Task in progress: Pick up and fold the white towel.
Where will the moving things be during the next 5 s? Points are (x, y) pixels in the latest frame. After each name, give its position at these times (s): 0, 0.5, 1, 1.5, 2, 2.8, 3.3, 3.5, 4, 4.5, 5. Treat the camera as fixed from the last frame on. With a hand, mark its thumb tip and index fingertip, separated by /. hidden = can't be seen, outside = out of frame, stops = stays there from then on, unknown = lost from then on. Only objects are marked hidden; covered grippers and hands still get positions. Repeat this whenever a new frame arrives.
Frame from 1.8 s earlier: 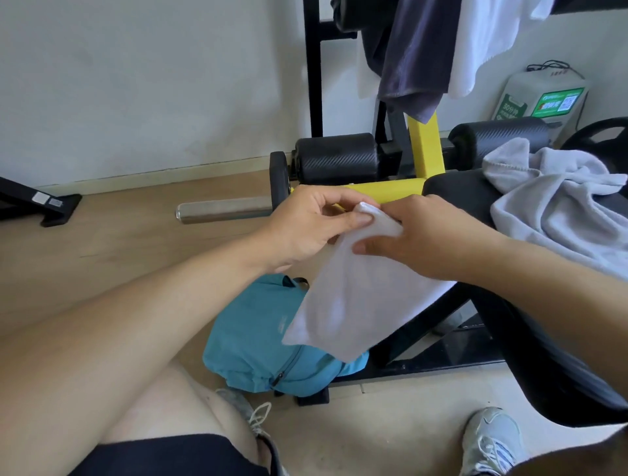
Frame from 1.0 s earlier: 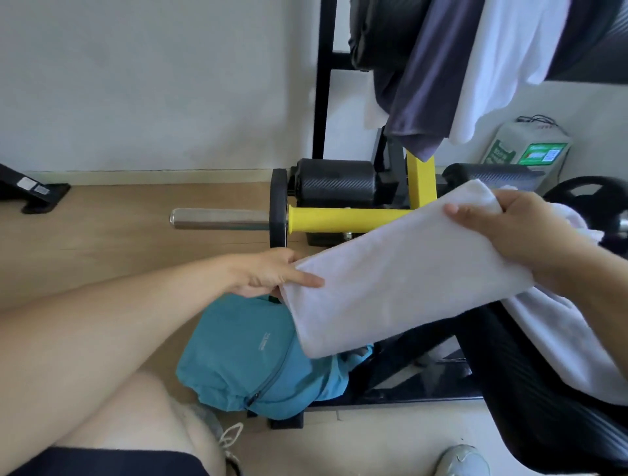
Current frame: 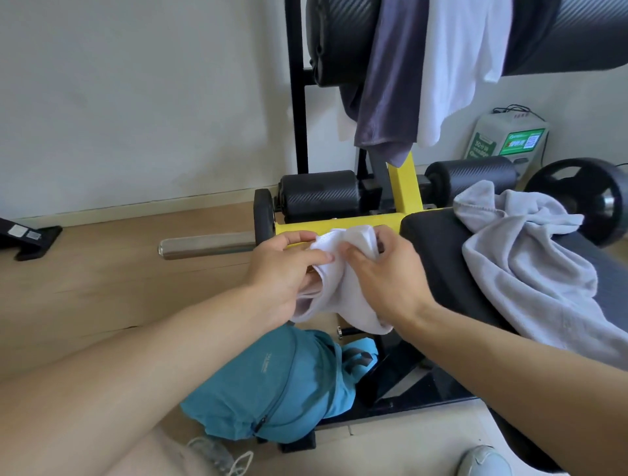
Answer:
white towel: (341, 277) (334, 273) (343, 327) (331, 307) (335, 268) (347, 258) (348, 279) (347, 283) (354, 304) (340, 299) (335, 301)
left hand: (332, 262)/(318, 240) (312, 250)/(325, 232) (346, 289)/(335, 276) (324, 238)/(319, 274) (318, 251)/(322, 250) (300, 259)/(322, 238) (328, 281)/(307, 261) (329, 282)/(337, 278) (335, 304)/(330, 278) (326, 299)/(324, 269) (308, 324)/(301, 307)
right hand: (347, 240)/(355, 246) (341, 282)/(339, 255) (362, 298)/(344, 276) (347, 293)/(355, 286) (358, 245)/(342, 261) (391, 260)/(372, 247) (410, 277)/(382, 275) (408, 277)/(384, 279) (347, 328)/(324, 262) (333, 315)/(319, 252) (348, 312)/(339, 279)

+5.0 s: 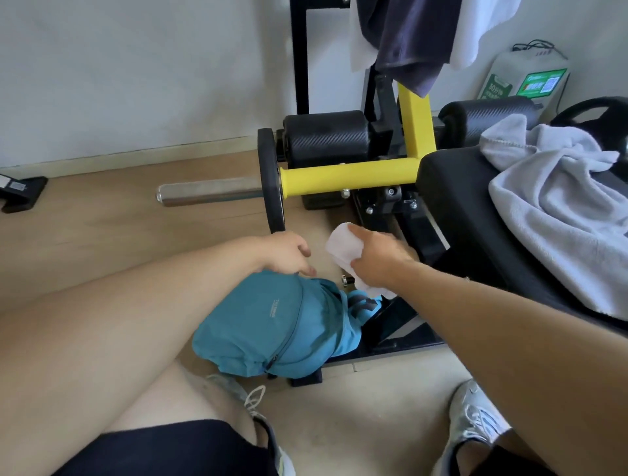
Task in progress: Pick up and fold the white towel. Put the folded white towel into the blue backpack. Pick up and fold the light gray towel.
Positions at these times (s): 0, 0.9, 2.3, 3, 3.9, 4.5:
white towel: (345, 249) (344, 295) hidden hidden hidden hidden
light gray towel: (561, 201) (561, 201) (561, 201) (561, 201) (545, 237) (469, 256)
blue backpack: (280, 326) (276, 306) (279, 291) (299, 310) (320, 291) (320, 291)
left hand: (319, 272)/(310, 257) (300, 333)/(296, 329) (291, 287)/(272, 293) (341, 280)/(332, 286) (398, 123)/(388, 146) (346, 231)/(313, 185)
right hand: (359, 260)/(349, 228) (347, 299)/(363, 284) (282, 313)/(294, 304) (365, 216)/(363, 179) (435, 200)/(421, 180) (390, 208)/(392, 197)

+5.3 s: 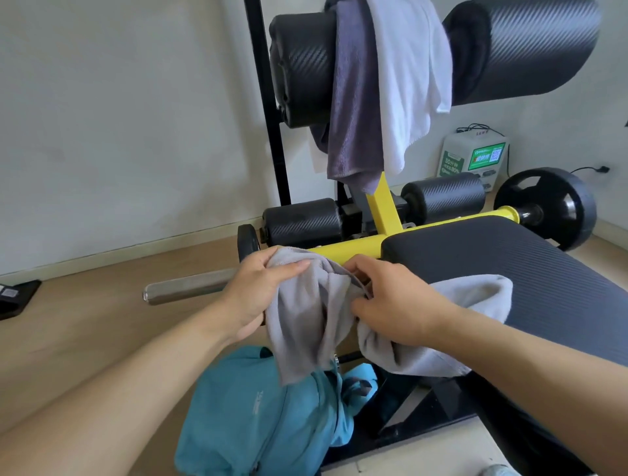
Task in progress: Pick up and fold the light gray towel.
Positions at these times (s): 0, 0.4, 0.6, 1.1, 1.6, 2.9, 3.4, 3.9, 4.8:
light gray towel: (329, 314) (312, 314) (343, 344) (324, 342) (344, 334) (338, 326) (346, 323) (326, 327) (335, 321)
left hand: (307, 265)/(311, 261) (299, 284)/(289, 292) (329, 290)/(325, 298) (323, 257)/(310, 265) (330, 255)/(318, 269) (331, 277)/(336, 252) (309, 257)/(327, 245) (306, 258)/(318, 253) (312, 251)/(328, 249)
right hand: (354, 299)/(340, 285) (367, 249)/(366, 266) (343, 259)/(337, 269) (350, 301)/(339, 306) (338, 259)/(328, 266) (350, 282)/(323, 257) (340, 256)/(361, 258) (333, 286)/(346, 282) (338, 264)/(323, 269)

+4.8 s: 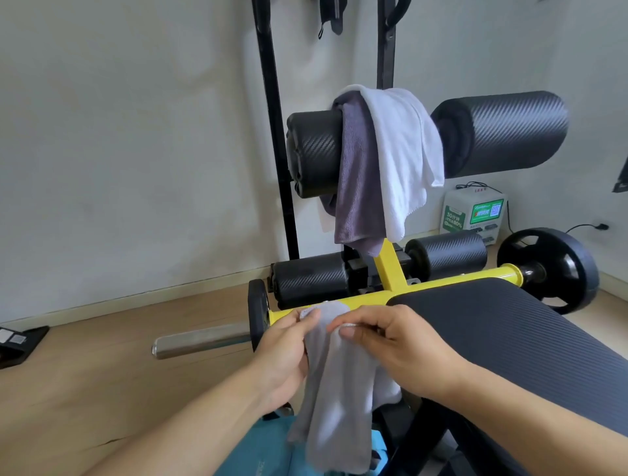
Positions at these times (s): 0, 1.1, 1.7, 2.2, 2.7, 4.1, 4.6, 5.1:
light gray towel: (341, 388) (359, 406) (321, 379) (285, 386) (338, 383) (361, 407) (375, 416) (365, 378)
left hand: (320, 313)/(335, 311) (341, 325)/(363, 327) (295, 292)/(298, 298) (235, 288)/(241, 299) (244, 307)/(251, 313) (324, 321)/(339, 331) (336, 345)/(340, 331) (354, 397)/(352, 364)
right hand: (344, 330)/(330, 334) (341, 324)/(365, 309) (348, 358)/(352, 316) (359, 378)/(363, 370) (354, 338)/(376, 340) (341, 330)/(353, 330) (339, 356)/(380, 343) (356, 318)/(403, 304)

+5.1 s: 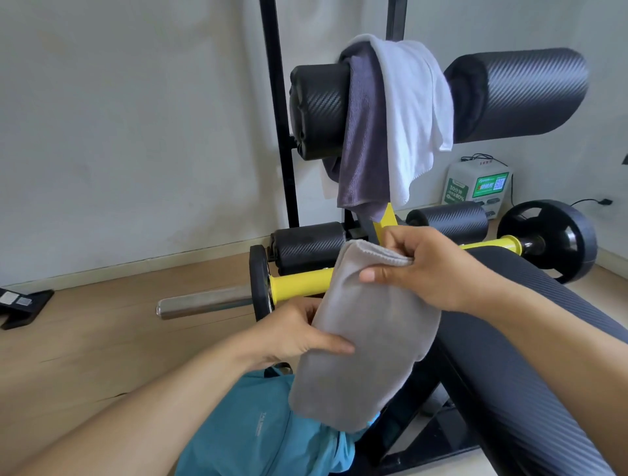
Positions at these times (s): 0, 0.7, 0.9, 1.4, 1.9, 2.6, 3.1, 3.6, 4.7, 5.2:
light gray towel: (365, 334) (370, 297) (365, 298) (339, 317) (336, 339) (347, 333) (342, 303) (342, 313) (349, 311) (347, 314)
left hand: (353, 352)/(351, 323) (310, 329)/(301, 317) (294, 294)/(288, 292) (327, 293)/(316, 298) (319, 280)/(330, 295) (336, 297)/(331, 290) (305, 274)/(318, 273) (323, 295)/(323, 280) (303, 307)/(309, 299) (325, 301)/(314, 293)
right hand: (358, 276)/(406, 263) (421, 224)/(429, 241) (425, 236)/(434, 257) (348, 260)/(353, 275) (305, 319)/(315, 300) (366, 316)/(352, 280) (362, 286)/(351, 284) (360, 296)/(349, 291) (393, 293)/(385, 299) (361, 323)/(387, 297)

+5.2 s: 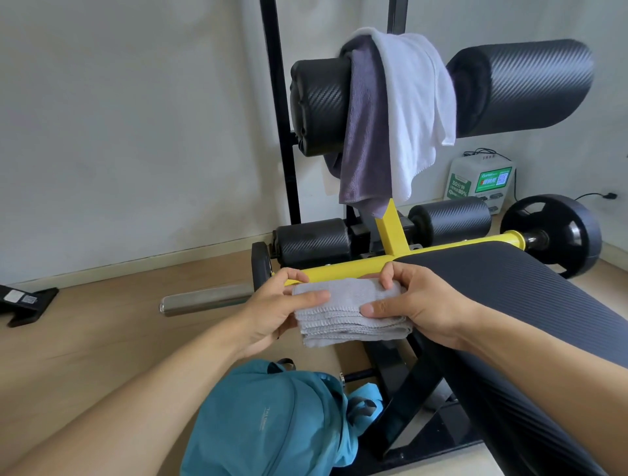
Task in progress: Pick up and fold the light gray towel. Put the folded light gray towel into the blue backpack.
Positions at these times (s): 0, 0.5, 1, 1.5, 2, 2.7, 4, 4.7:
light gray towel: (349, 310) (360, 344) (345, 338) (341, 350) (343, 392) (345, 401) (304, 414) (309, 421)
blue backpack: (273, 420) (273, 420) (273, 420) (273, 420) (260, 419) (250, 408) (254, 413) (251, 404)
left hand: (327, 297)/(316, 289) (338, 345)/(342, 312) (316, 327)/(319, 301) (299, 386)/(299, 349) (320, 459)/(315, 430) (313, 437)/(298, 429) (279, 401)/(272, 413) (282, 400)/(281, 414)
right hand: (364, 319)/(390, 293) (337, 332)/(330, 285) (325, 337)/(316, 278) (356, 362)/(332, 313) (348, 390)/(350, 357) (349, 395)/(350, 365) (305, 406)/(322, 380) (321, 416)/(320, 387)

